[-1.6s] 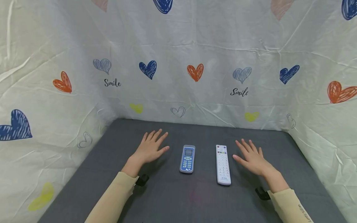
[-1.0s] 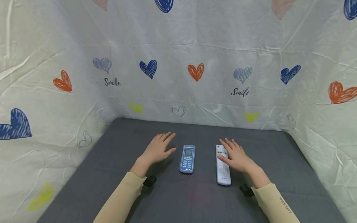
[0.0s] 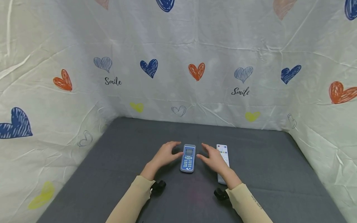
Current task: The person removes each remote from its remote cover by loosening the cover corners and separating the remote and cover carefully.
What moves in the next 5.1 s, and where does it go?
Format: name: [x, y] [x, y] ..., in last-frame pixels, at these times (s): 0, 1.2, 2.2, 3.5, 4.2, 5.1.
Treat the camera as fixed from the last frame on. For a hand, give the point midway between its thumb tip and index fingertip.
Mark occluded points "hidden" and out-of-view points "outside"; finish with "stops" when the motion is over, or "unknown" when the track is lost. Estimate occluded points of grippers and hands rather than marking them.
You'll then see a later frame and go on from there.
blue and white remote: [188, 159] [188, 158] [188, 154] [189, 147] [188, 149] [187, 154]
translucent silicone remote cover: [188, 160] [188, 160] [188, 155] [189, 148] [188, 149] [187, 156]

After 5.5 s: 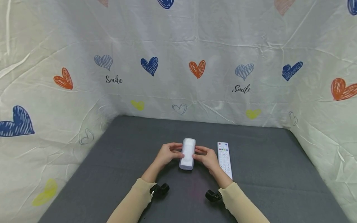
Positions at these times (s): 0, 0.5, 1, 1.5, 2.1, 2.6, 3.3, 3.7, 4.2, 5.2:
left hand: [173, 148] [173, 150] [173, 151] [173, 152] [173, 144] [175, 144] [176, 141] stops
right hand: [183, 149] [183, 151] [182, 153] [182, 154] [183, 153] [183, 153] [183, 152] [185, 146] [185, 143] [184, 140]

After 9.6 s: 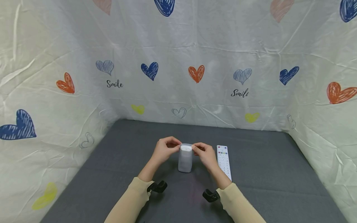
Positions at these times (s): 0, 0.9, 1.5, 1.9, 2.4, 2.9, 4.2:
left hand: [171, 143] [170, 142] [169, 145] [168, 145] [168, 144] [169, 147] [168, 151]
right hand: [181, 145] [181, 143] [180, 147] [180, 147] [180, 147] [180, 148] [180, 153]

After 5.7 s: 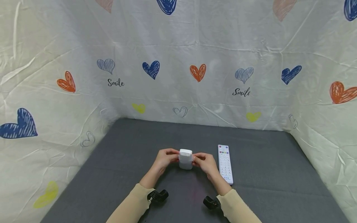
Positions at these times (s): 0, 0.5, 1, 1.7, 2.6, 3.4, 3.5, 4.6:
left hand: [170, 153] [170, 154] [171, 155] [171, 156] [170, 159] stops
right hand: [182, 155] [182, 156] [182, 157] [182, 157] [182, 161] [183, 163] [183, 163] [182, 160]

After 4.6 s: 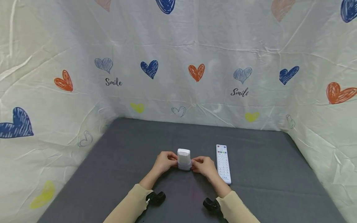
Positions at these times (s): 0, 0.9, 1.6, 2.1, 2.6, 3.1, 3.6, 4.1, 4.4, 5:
right hand: [181, 160] [176, 150] [175, 149] [178, 146] [180, 146] stops

